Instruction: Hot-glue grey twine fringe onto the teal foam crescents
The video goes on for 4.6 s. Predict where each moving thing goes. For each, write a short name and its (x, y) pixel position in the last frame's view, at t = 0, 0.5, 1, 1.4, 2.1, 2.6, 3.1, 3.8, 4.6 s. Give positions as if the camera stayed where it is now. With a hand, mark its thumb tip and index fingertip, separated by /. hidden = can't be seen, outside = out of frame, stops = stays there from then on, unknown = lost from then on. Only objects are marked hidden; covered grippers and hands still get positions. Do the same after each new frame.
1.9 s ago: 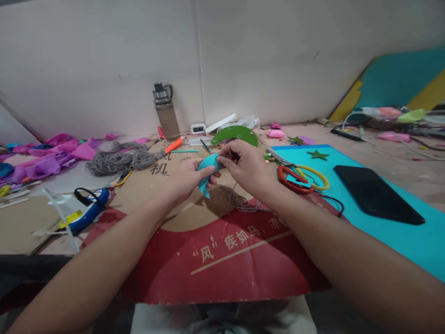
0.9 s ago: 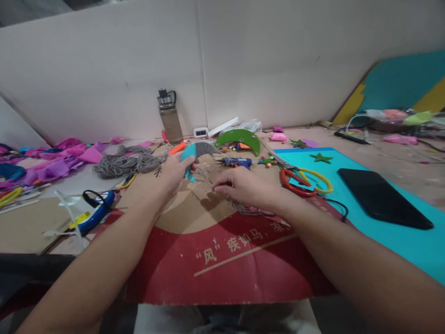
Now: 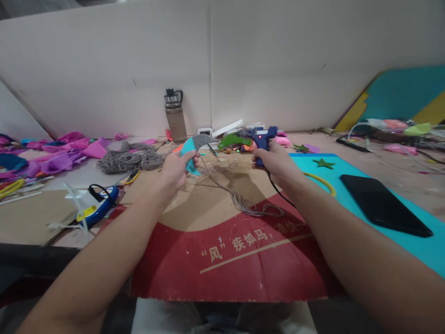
teal foam crescent with grey twine wrapping: (193, 145) (193, 148) (194, 150) (195, 149) (196, 149) (197, 150) (199, 151) (200, 151) (202, 152)
blue hot glue gun: (260, 139) (235, 145) (231, 151) (232, 150) (232, 149) (234, 148) (235, 146) (238, 143) (240, 141)
left hand: (197, 152)/(196, 153) (195, 154)/(194, 154) (197, 155)/(197, 156) (199, 155)/(198, 156) (198, 156)/(199, 158) (201, 158)/(200, 158) (201, 160)/(202, 161) stops
right hand: (251, 152)/(252, 147) (232, 163)/(229, 153) (230, 167)/(226, 156) (228, 167)/(225, 157) (230, 166)/(226, 155) (231, 165)/(226, 151) (232, 163)/(229, 148) (235, 161)/(231, 145) (236, 160)/(233, 149)

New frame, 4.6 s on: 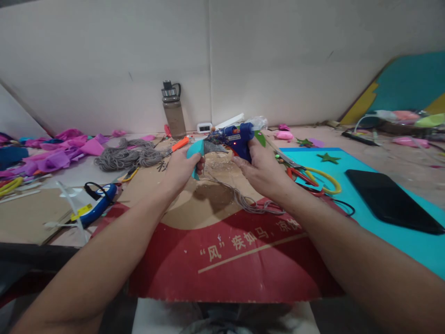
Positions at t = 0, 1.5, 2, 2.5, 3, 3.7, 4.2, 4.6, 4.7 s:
teal foam crescent with grey twine wrapping: (200, 148) (203, 147) (204, 144) (204, 144) (215, 157) (220, 159) (223, 162) (222, 167) (221, 166)
blue hot glue gun: (239, 135) (244, 134) (243, 159) stops
loose grey twine strand: (241, 199) (242, 198) (243, 199) (245, 202) (246, 200) (249, 200) (255, 199) stops
left hand: (201, 157)/(202, 160) (204, 157)/(203, 159) (208, 154)/(205, 156) (207, 154)/(206, 156) (213, 166)/(216, 172) (223, 168)/(215, 172) (222, 171)/(216, 174) (223, 175)/(215, 177) (222, 175)/(214, 178)
right hand: (235, 155)/(232, 144) (238, 152)/(237, 141) (246, 159)/(252, 159) (211, 169)/(212, 171) (226, 156)/(221, 159) (228, 149)/(229, 152) (231, 150)/(233, 156) (231, 156)/(232, 161) (235, 154)/(234, 159)

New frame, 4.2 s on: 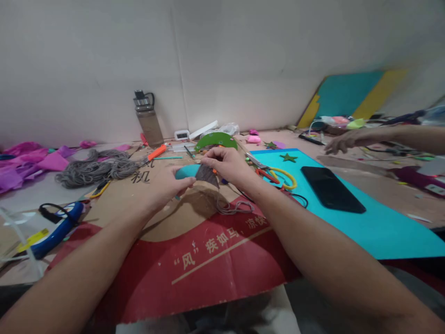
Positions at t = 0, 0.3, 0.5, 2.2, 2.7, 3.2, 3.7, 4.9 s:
left hand: (194, 180)/(189, 184) (195, 184)/(188, 187) (194, 184)/(187, 187) (190, 180)/(179, 184) stops

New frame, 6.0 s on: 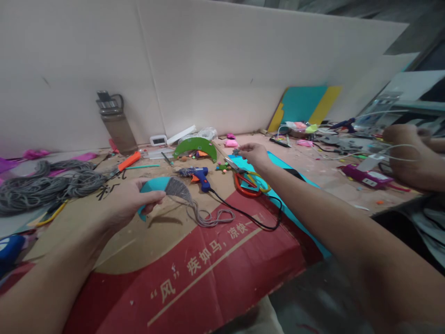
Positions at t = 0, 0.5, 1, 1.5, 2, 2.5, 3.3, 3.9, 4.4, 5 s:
teal foam crescent with grey twine wrapping: (165, 186) (163, 183) (145, 169) (150, 175) (160, 183) stops
left hand: (167, 195)/(156, 199) (166, 194)/(155, 197) (151, 181)/(140, 182) (151, 184)/(144, 187) (155, 194)/(150, 199) (155, 198)/(152, 200) (160, 196)/(154, 202) (160, 197)/(154, 201) (158, 194)/(151, 201) (155, 198)/(153, 200)
right hand: (238, 153)/(238, 150) (241, 160)/(243, 157) (192, 148)/(194, 147) (168, 161)/(168, 174) (174, 171)/(177, 176) (169, 180)/(169, 181) (242, 146)/(240, 148) (239, 164)/(237, 162) unknown

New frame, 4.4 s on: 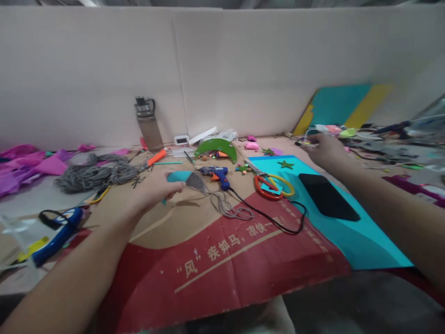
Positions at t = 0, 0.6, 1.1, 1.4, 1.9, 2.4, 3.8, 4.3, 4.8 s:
teal foam crescent with grey twine wrapping: (186, 176) (187, 178) (191, 178) (193, 179) (194, 178) (194, 178) (194, 181) (196, 184) (196, 185)
left hand: (184, 185)/(178, 190) (182, 188)/(179, 190) (187, 188)/(184, 189) (190, 187)/(185, 190) (193, 187)/(185, 189) (194, 185)/(185, 188) (195, 186)/(188, 190) (198, 189)/(188, 196) (200, 193)/(192, 196)

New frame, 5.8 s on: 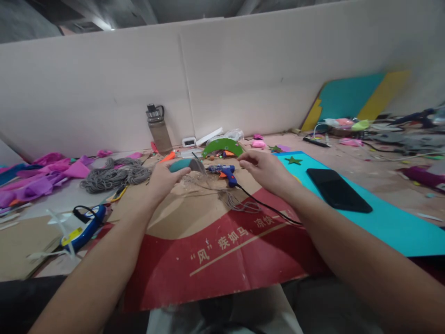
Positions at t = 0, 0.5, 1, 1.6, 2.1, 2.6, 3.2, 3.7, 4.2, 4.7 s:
teal foam crescent with grey twine wrapping: (188, 164) (187, 162) (195, 168) (202, 177) (201, 174) (203, 175) (201, 175) (201, 174) (196, 171) (192, 167)
left hand: (191, 169)/(184, 173) (192, 168)/(186, 170) (200, 174)/(192, 178) (206, 181)/(203, 186) (206, 179)/(201, 181) (205, 178)/(197, 185) (205, 178)/(197, 181) (203, 177)/(200, 176) (198, 172)/(200, 170) (194, 169)/(193, 166)
right hand: (239, 163)/(235, 166) (252, 164)/(251, 166) (200, 168)/(199, 163) (205, 173)/(208, 178) (209, 170)/(210, 174) (209, 168)/(212, 174) (212, 168)/(212, 172) (209, 168)/(207, 170) (214, 162)/(212, 163) (255, 161)/(254, 165)

